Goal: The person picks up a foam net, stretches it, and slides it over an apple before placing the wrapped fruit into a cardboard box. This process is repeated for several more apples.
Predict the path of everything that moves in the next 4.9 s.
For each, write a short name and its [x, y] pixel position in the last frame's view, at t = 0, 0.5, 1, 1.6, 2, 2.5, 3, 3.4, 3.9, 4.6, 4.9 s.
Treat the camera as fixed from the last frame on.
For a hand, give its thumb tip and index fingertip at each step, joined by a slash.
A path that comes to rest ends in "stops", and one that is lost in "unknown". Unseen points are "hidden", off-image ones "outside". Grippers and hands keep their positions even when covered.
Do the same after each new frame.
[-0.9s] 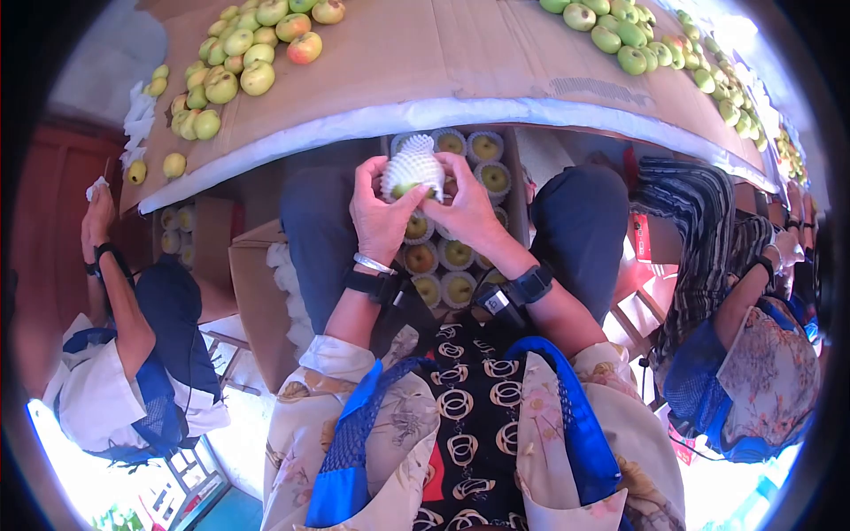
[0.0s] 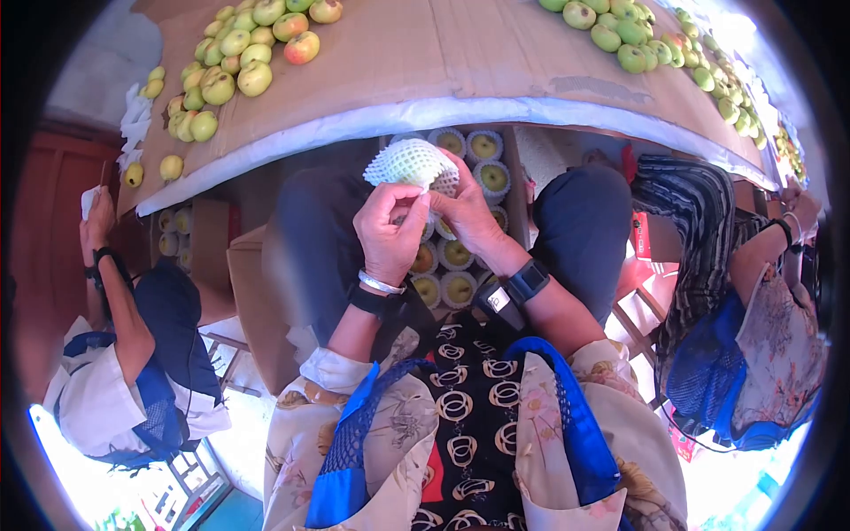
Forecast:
green apple: [420, 170] [415, 178] [418, 195] [413, 201] [415, 206] [406, 201] [403, 200] [412, 198] [396, 194] [416, 210] [423, 203]
white foam net: [410, 165] [407, 175] [424, 196] [405, 201] [419, 207] [414, 202] [411, 201] [421, 198] [407, 186] [420, 204] [411, 202]
left hand: [423, 198]/[417, 192] [436, 210]/[429, 198] [378, 171]/[402, 161] [384, 191]/[406, 166] [380, 183]/[414, 166] [373, 181]/[403, 159] [367, 182]/[398, 163] [369, 170]/[412, 161] [359, 172]/[401, 159] [392, 181]/[414, 176] [393, 187]/[409, 176]
right hand: [422, 194]/[432, 152] [445, 185]/[422, 159] [425, 203]/[425, 167] [428, 220]/[431, 193] [449, 216]/[454, 196] [441, 210]/[446, 194] [433, 212]/[436, 183] [433, 205]/[443, 177] [469, 161]/[460, 151] [429, 217]/[429, 175] [415, 218]/[418, 172]

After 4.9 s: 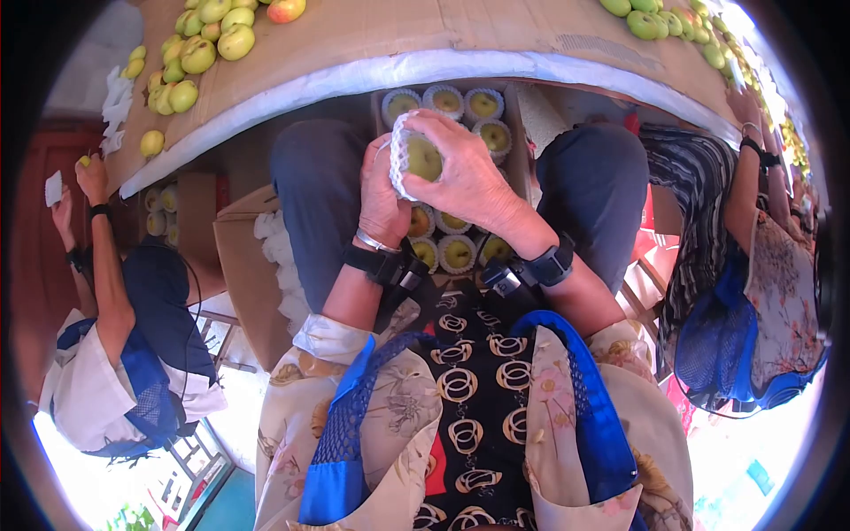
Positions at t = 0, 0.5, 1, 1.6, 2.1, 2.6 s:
green apple: [417, 158] [413, 161] [397, 164] [389, 165] [390, 162] [386, 157]
white foam net: [404, 157] [402, 150] [399, 170] [390, 173] stops
left hand: [383, 142]/[402, 130] [401, 147]/[411, 137] [354, 153]/[394, 116] [353, 149]/[391, 135] [357, 148]/[391, 136] [346, 148]/[380, 128]
right hand: [408, 174]/[411, 123] [414, 175]/[414, 134] [443, 141]/[432, 137] [423, 182]/[407, 150] [421, 179]/[427, 165] [422, 188]/[448, 113]

